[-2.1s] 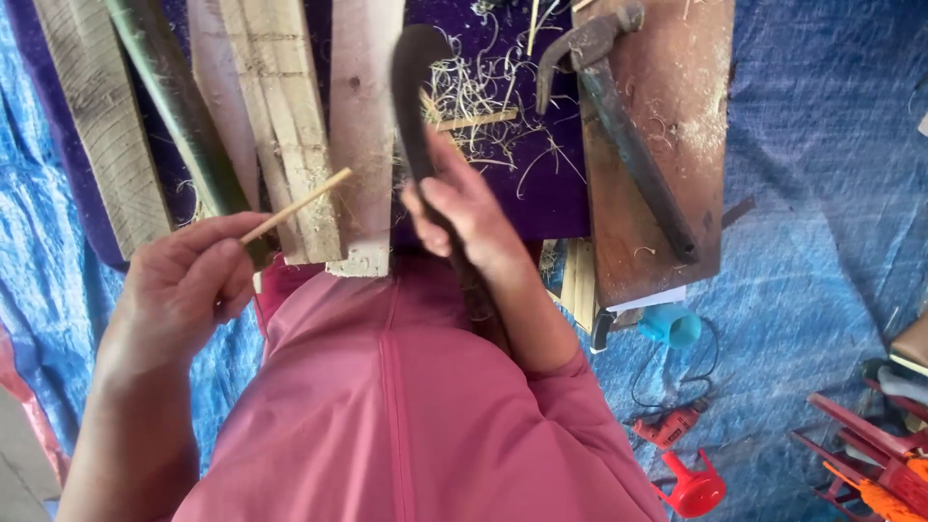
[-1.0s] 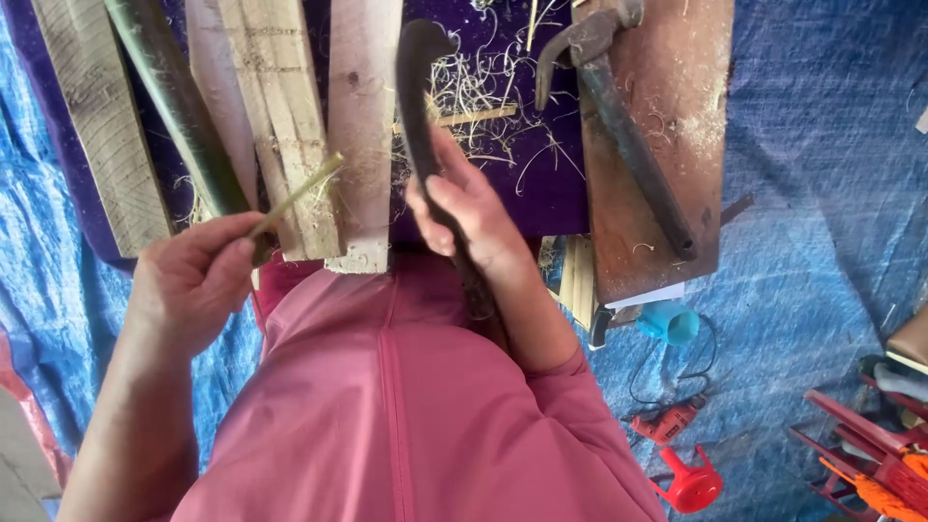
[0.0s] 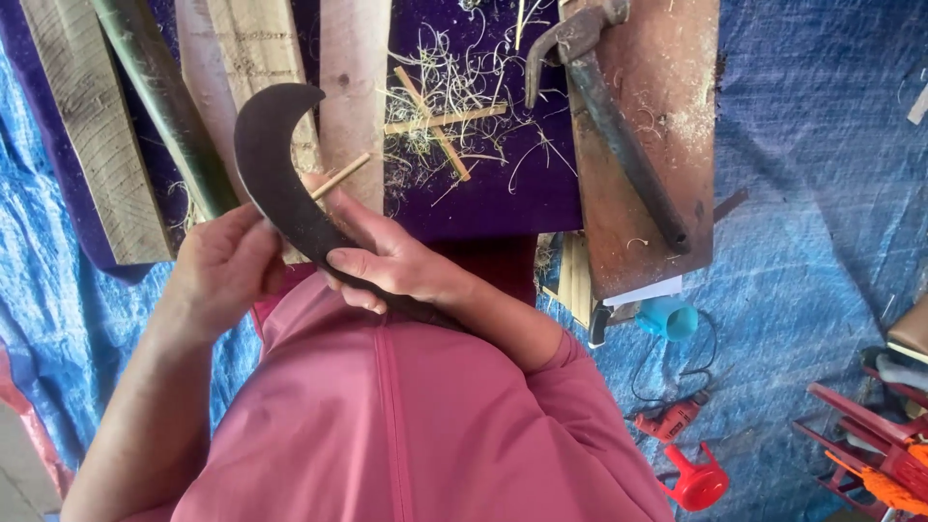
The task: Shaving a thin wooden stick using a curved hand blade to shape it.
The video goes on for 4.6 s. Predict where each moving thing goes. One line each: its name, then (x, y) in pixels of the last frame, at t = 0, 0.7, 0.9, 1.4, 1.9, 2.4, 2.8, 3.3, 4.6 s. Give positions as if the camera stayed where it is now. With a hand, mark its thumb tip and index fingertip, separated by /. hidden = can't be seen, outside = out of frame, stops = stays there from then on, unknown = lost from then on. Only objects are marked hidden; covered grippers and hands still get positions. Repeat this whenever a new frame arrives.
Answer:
left hand: (277, 218)/(295, 243) (265, 239)/(301, 237) (237, 242)/(275, 236) (251, 244)/(279, 233) (253, 249)/(283, 240) (271, 255)/(294, 239) (203, 293)/(233, 267) (277, 228)/(288, 230) (268, 223)/(292, 258)
right hand: (329, 254)/(308, 175) (339, 246)/(323, 219) (400, 203)/(400, 119) (399, 204)/(386, 121) (364, 228)/(346, 143) (328, 266)/(296, 237) (410, 180)/(395, 120) (317, 267)/(289, 187) (318, 261)/(301, 179)

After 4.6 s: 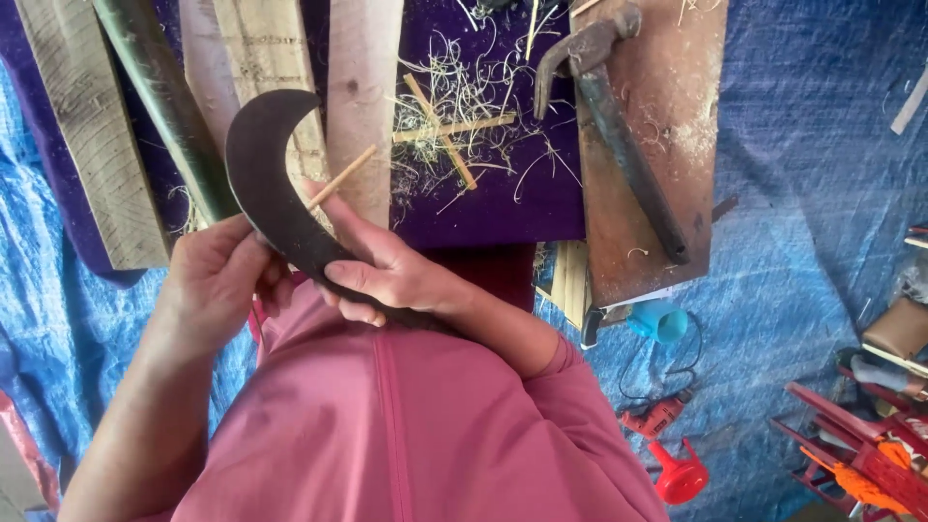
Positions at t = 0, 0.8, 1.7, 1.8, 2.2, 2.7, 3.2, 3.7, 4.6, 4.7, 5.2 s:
left hand: (273, 223)/(296, 260) (281, 228)/(287, 255) (288, 215)/(279, 258) (262, 247)/(286, 221) (271, 244)/(295, 239) (286, 245)/(298, 222) (285, 225)/(307, 231) (269, 241)/(287, 222) (282, 242)/(307, 233) (281, 230)/(300, 254) (288, 231)/(299, 258)
right hand: (327, 267)/(309, 179) (316, 294)/(292, 193) (310, 289)/(288, 188) (338, 260)/(304, 210) (331, 271)/(295, 209) (351, 256)/(322, 202) (335, 277)/(318, 184) (348, 261)/(319, 223) (356, 252)/(335, 216) (331, 283)/(307, 210) (328, 282)/(311, 188)

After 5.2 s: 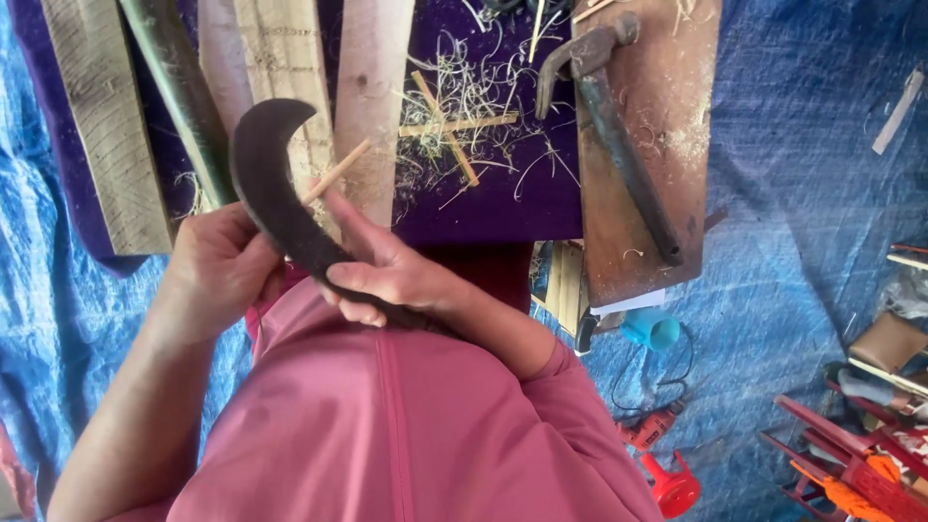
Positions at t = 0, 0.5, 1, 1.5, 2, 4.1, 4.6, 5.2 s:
left hand: (290, 222)/(300, 250) (283, 222)/(293, 245) (253, 244)/(273, 222) (260, 235)/(274, 212) (54, 146)/(66, 143) outside outside (325, 122)/(348, 125)
right hand: (330, 271)/(314, 180) (330, 266)/(313, 174) (395, 218)/(374, 155) (390, 209)/(374, 149) (474, 168)/(475, 104) (463, 158)/(437, 109) (468, 147)/(444, 108) (404, 190)/(388, 87)

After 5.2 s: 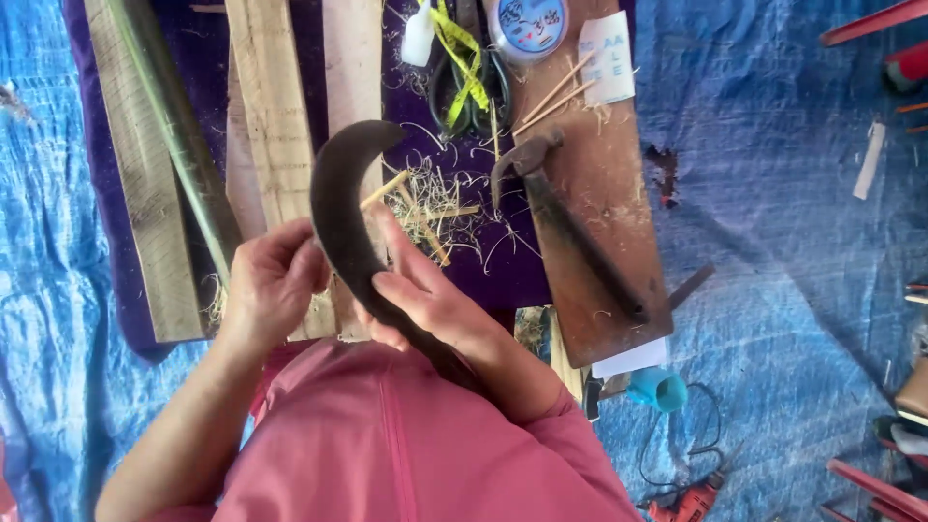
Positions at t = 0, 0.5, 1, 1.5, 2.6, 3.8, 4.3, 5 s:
left hand: (319, 236)/(338, 236) (273, 270)/(294, 258) (287, 275)/(298, 262) (293, 278)/(309, 268) (285, 290)/(306, 295) (315, 256)/(329, 230) (263, 280)/(280, 279) (271, 281)/(273, 304)
right hand: (377, 282)/(365, 207) (389, 269)/(369, 214) (394, 273)/(380, 217) (380, 295)/(366, 231) (346, 308)/(320, 280) (404, 266)/(378, 226) (403, 251)/(387, 218) (329, 305)/(302, 251)

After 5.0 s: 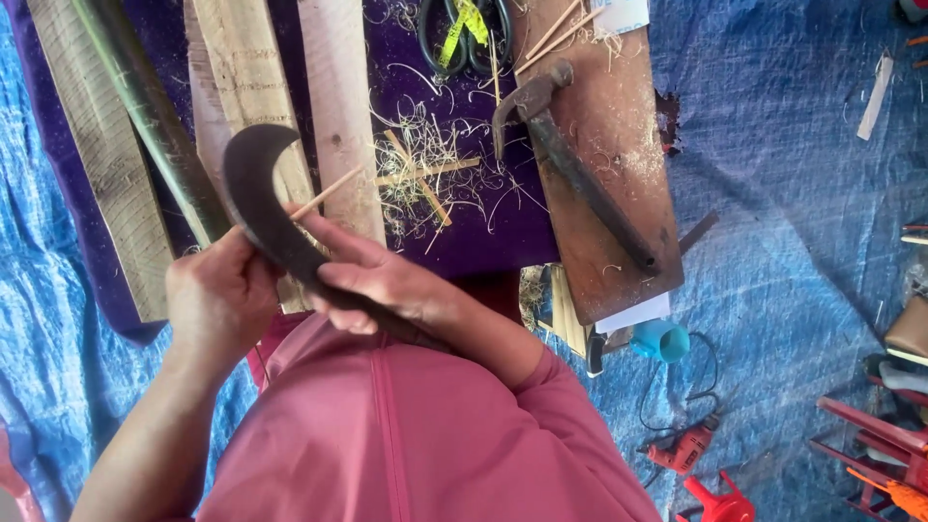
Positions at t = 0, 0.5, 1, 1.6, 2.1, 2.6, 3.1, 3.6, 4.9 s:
left hand: (265, 247)/(269, 271) (271, 250)/(282, 249) (271, 253)/(281, 269) (272, 251)/(264, 304) (276, 260)/(258, 307) (304, 262)/(313, 298) (297, 280)/(330, 274) (284, 268)/(297, 303) (270, 272)/(304, 280)
right hand: (330, 270)/(296, 213) (336, 271)/(304, 201) (337, 278)/(301, 213) (338, 277)/(302, 233) (349, 269)/(323, 244) (342, 290)/(311, 222) (361, 278)/(328, 248) (330, 292)/(309, 228) (321, 313)/(294, 234)

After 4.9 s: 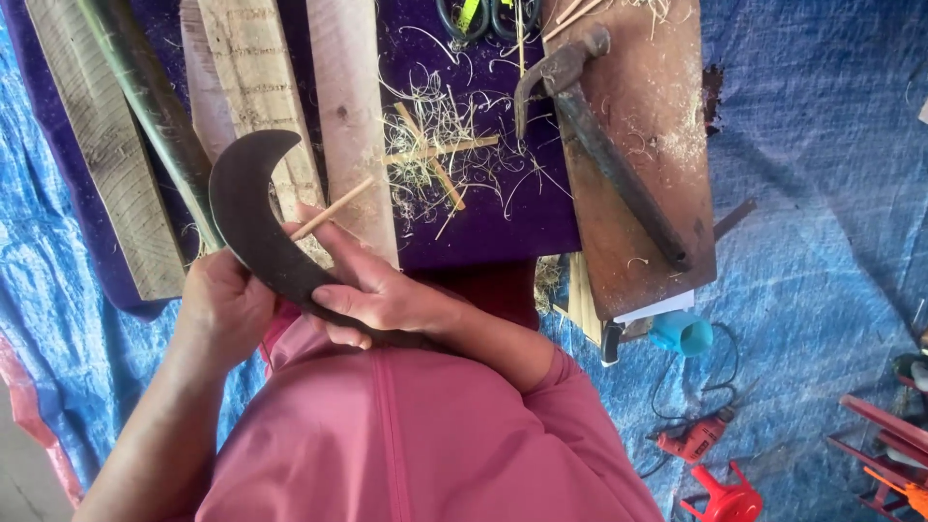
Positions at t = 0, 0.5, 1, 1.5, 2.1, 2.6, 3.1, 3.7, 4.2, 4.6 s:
left hand: (267, 252)/(303, 262) (284, 252)/(308, 258) (262, 260)/(273, 281) (247, 269)/(251, 289) (275, 269)/(304, 255) (265, 276)/(282, 258) (259, 261)/(271, 264) (267, 264)/(277, 256) (274, 257)/(286, 227) (259, 245)/(284, 225)
right hand: (319, 298)/(291, 213) (323, 295)/(297, 213) (324, 289)/(305, 207) (317, 293)/(298, 201) (341, 280)/(312, 218) (350, 263)/(322, 229) (328, 283)/(317, 191) (335, 292)/(303, 205) (366, 260)/(349, 169) (354, 266)/(344, 179)

